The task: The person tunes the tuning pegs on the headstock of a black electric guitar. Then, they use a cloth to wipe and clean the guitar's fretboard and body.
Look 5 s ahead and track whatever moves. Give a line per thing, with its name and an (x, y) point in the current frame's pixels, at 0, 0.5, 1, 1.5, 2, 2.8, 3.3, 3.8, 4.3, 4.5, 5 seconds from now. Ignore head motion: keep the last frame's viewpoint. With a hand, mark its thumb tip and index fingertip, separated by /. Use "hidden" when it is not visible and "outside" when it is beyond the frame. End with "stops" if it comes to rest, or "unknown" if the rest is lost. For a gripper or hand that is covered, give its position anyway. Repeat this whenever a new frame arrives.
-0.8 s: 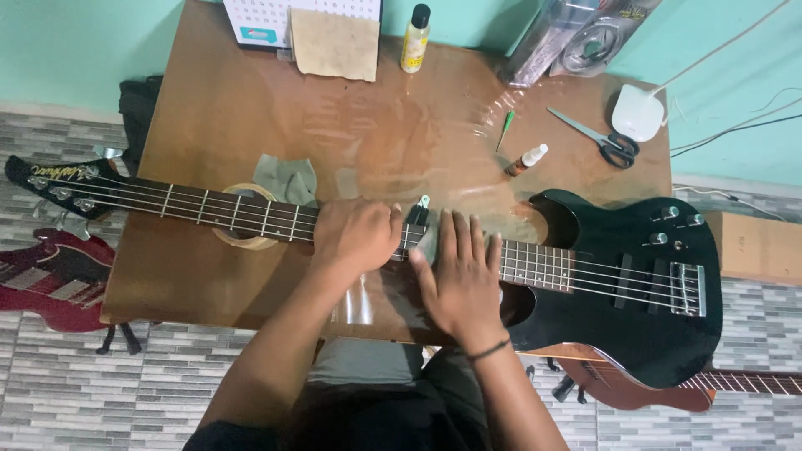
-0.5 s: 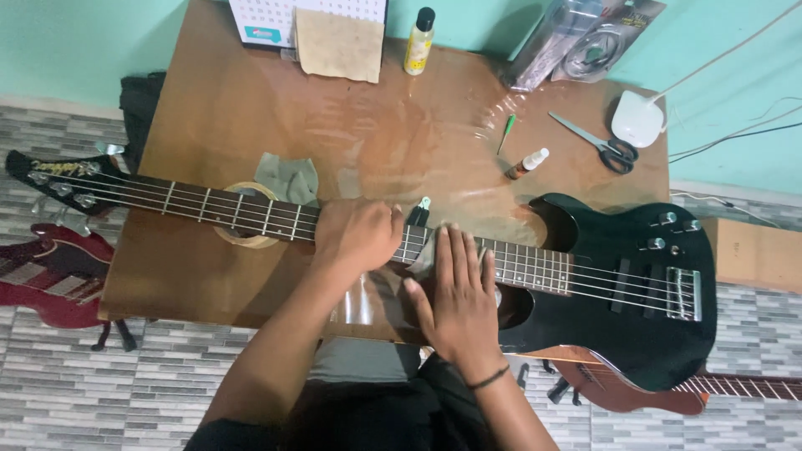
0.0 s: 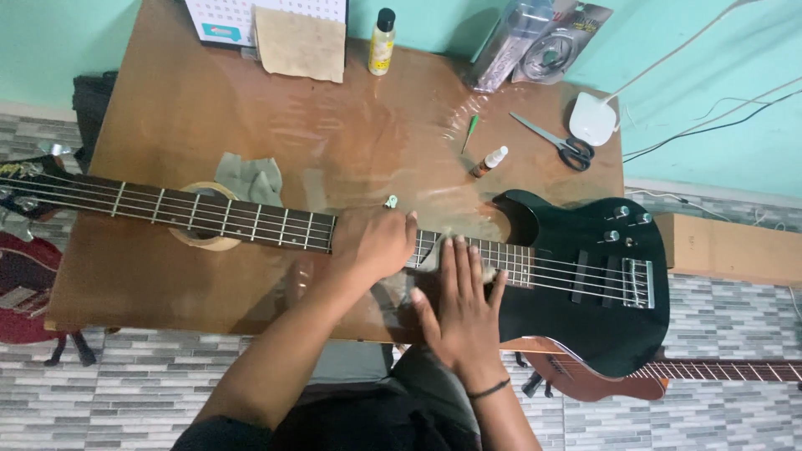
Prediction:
small grey wiping cloth: (436, 256) (459, 258) (500, 250) (529, 239) (552, 255) (615, 273) (628, 273) (620, 283) hidden hidden hidden
left hand: (412, 211)/(398, 245) (416, 214)/(391, 243) (465, 245)/(454, 259) (489, 233)/(461, 249) (496, 233)/(474, 246) (544, 251)/(509, 248) (543, 250)/(509, 246) (543, 252)/(511, 246) (540, 253)/(511, 240) (533, 250)/(508, 238) (528, 286)/(524, 260)
right hand: (411, 293)/(447, 244) (436, 279)/(475, 237) (484, 264)/(519, 230) (509, 244)/(542, 222) (531, 267)/(569, 240) (593, 271)/(638, 257) (607, 268)/(650, 253) (592, 280)/(641, 264) (521, 302)/(567, 266) (528, 274)/(562, 245) (536, 283)/(530, 268)

